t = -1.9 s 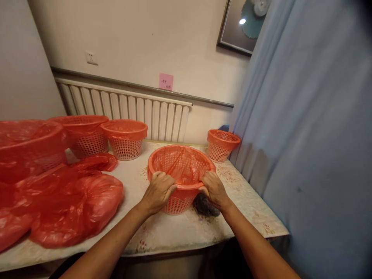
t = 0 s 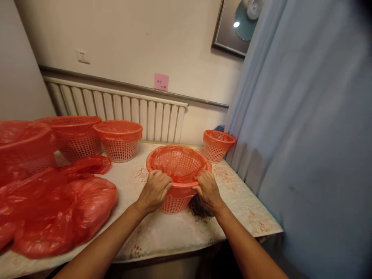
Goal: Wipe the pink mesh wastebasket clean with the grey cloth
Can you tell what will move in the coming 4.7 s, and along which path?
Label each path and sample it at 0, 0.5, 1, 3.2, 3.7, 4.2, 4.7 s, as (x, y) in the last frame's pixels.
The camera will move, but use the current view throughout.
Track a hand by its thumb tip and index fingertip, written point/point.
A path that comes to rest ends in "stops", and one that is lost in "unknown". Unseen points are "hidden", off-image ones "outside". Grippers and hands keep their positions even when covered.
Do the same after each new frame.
pink mesh wastebasket with fresh red liner: (178, 177) (179, 176) (178, 177) (185, 138) (187, 140) stops
right hand: (194, 187)/(196, 184) (184, 191)/(185, 187) (202, 190)/(204, 169) (192, 137)/(190, 137) (193, 139)/(191, 139) (193, 139)/(191, 139) (193, 150)/(193, 145)

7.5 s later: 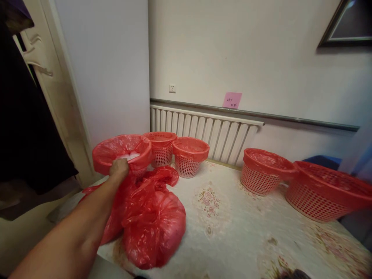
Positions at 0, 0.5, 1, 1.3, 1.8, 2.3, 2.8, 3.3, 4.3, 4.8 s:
pale pink mesh wastebasket: (125, 159) (123, 150) (143, 138) (200, 171) (268, 266) (265, 272) stops
red plastic bag with white waste: (123, 151) (117, 137) (138, 121) (196, 150) (255, 234) (255, 236) (260, 241) (263, 236) (252, 228) (250, 223)
left hand: (129, 162)/(129, 165) (115, 153)/(118, 154) (123, 139)/(121, 144) (175, 170)/(173, 176) (247, 275)/outside (212, 245)/(200, 223) (215, 257)/(213, 255) (214, 237)/(217, 239) (201, 201)/(204, 207) unknown

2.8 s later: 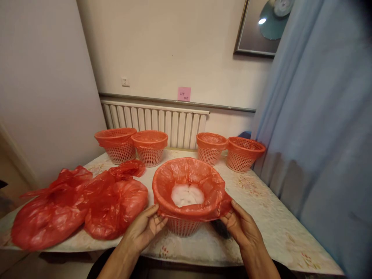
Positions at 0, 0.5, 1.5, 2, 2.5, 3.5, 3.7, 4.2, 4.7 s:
red plastic bag with white waste: (189, 188) (188, 183) (189, 184) (188, 182) (188, 181) (185, 183) (184, 179) (189, 186) (191, 191)
left hand: (160, 206)/(158, 205) (155, 192)/(154, 191) (150, 176)/(153, 179) unknown
right hand: (228, 201)/(225, 194) (225, 193)/(225, 186) (224, 185)/(222, 186) (216, 182)/(215, 178) (222, 165)/(220, 165) unknown

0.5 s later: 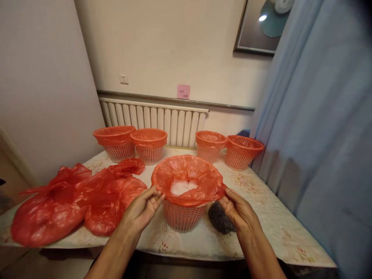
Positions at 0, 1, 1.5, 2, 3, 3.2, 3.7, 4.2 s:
red plastic bag with white waste: (187, 181) (188, 181) (188, 180) (187, 179) (184, 180) (183, 177) (188, 183) (190, 188)
left hand: (155, 190)/(154, 188) (150, 174)/(152, 177) unknown
right hand: (224, 190)/(224, 183) (222, 183)/(220, 184) (215, 180)/(214, 175) (220, 163)/(219, 163) unknown

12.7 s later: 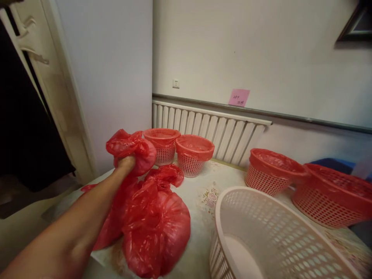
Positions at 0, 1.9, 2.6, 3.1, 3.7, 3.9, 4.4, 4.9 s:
pale pink mesh wastebasket: (273, 240) hidden outside outside outside (291, 277) (284, 271) (284, 274)

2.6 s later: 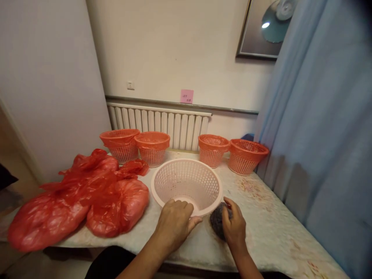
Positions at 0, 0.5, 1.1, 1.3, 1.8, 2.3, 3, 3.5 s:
grey cloth: (219, 220) (226, 224) (229, 204) (203, 204) (204, 198) (213, 189) (196, 217) (206, 201)
right hand: (224, 209)/(224, 199) (220, 224)/(218, 216) (232, 203)/(233, 191) (202, 211)/(199, 201) (212, 188)/(209, 190) (229, 173)/(224, 174) (203, 205)/(203, 200) (228, 185)/(225, 185)

